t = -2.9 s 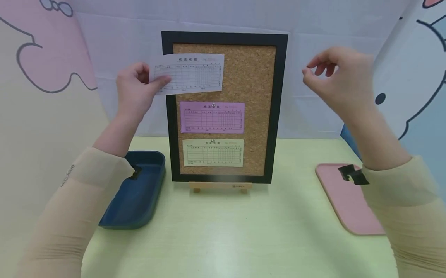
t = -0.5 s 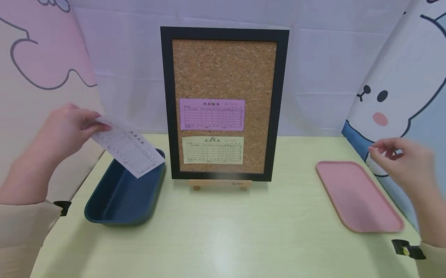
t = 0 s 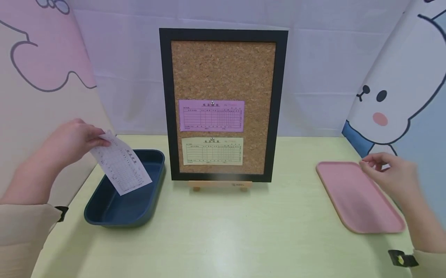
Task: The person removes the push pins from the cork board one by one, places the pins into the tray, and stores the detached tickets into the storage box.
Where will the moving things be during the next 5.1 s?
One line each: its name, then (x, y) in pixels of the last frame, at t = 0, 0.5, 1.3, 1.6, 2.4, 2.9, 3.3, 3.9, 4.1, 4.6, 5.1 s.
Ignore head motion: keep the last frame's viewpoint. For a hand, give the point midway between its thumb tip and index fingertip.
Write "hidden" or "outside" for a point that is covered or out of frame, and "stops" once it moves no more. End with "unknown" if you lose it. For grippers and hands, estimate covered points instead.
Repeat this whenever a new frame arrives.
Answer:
white paper ticket: (121, 164) (121, 175) (131, 185) (134, 188) (136, 191) (137, 193) stops
small metal push pin: (360, 161) (353, 169) (343, 182) (342, 185) stops
left hand: (105, 143) (112, 156) (126, 167) (130, 169) (136, 170) (136, 168) (138, 159) (142, 146) (141, 143) (145, 139) (156, 134)
right hand: (362, 163) (353, 171) (343, 182) (341, 185) (341, 187) (343, 187) (345, 184) (353, 166) (352, 164) (346, 154) (335, 144)

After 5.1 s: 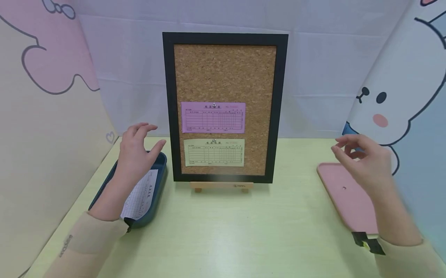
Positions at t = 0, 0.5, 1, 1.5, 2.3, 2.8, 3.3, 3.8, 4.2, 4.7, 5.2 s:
left hand: (158, 135) (167, 129) (174, 124) (181, 119) (186, 114) (188, 112) (188, 111) (189, 114) (189, 120) (188, 123) (186, 122)
right hand: (335, 145) (311, 142) (283, 141) (253, 133) (222, 116) (217, 109) (215, 105) stops

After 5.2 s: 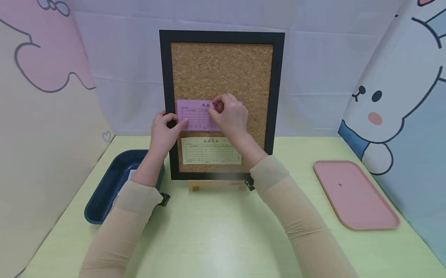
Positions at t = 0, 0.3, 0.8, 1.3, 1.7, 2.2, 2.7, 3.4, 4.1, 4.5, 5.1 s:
pink paper ticket: (207, 116) (207, 115) (206, 114) (204, 113) (203, 111) (200, 109) (193, 107) (181, 109) (157, 125) (146, 134) (132, 149)
small metal push pin: (212, 104) (212, 103) (218, 101) (233, 98) (246, 98) (268, 98) (290, 100) (326, 104) (355, 116) (359, 129) (352, 148)
left hand: (183, 121) (184, 119) (182, 119) (178, 120) (176, 118) (173, 115) (166, 113) (147, 105) (121, 112) (112, 117) (107, 131)
right hand: (212, 104) (213, 104) (219, 101) (235, 98) (249, 98) (271, 98) (293, 99) (331, 103) (359, 117) (363, 131) (354, 151)

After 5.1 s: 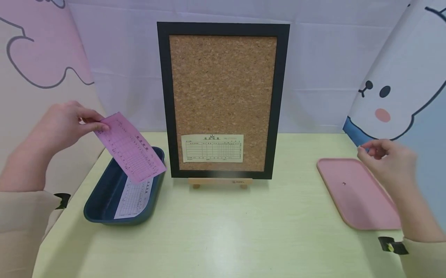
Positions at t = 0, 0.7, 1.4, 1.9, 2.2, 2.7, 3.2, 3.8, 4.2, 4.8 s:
pink paper ticket: (130, 148) (126, 169) (132, 189) (135, 192) (136, 192) stops
small metal push pin: (359, 148) (350, 162) (344, 178) (346, 186) (346, 186) (346, 187) (341, 187) stops
left hand: (104, 128) (112, 147) (128, 166) (133, 169) (135, 172) (138, 170) (143, 156) (148, 143) (150, 139) (158, 136)
right hand: (361, 150) (353, 163) (346, 178) (345, 188) (344, 189) (344, 189) (348, 185) (347, 170) (341, 163) (335, 147)

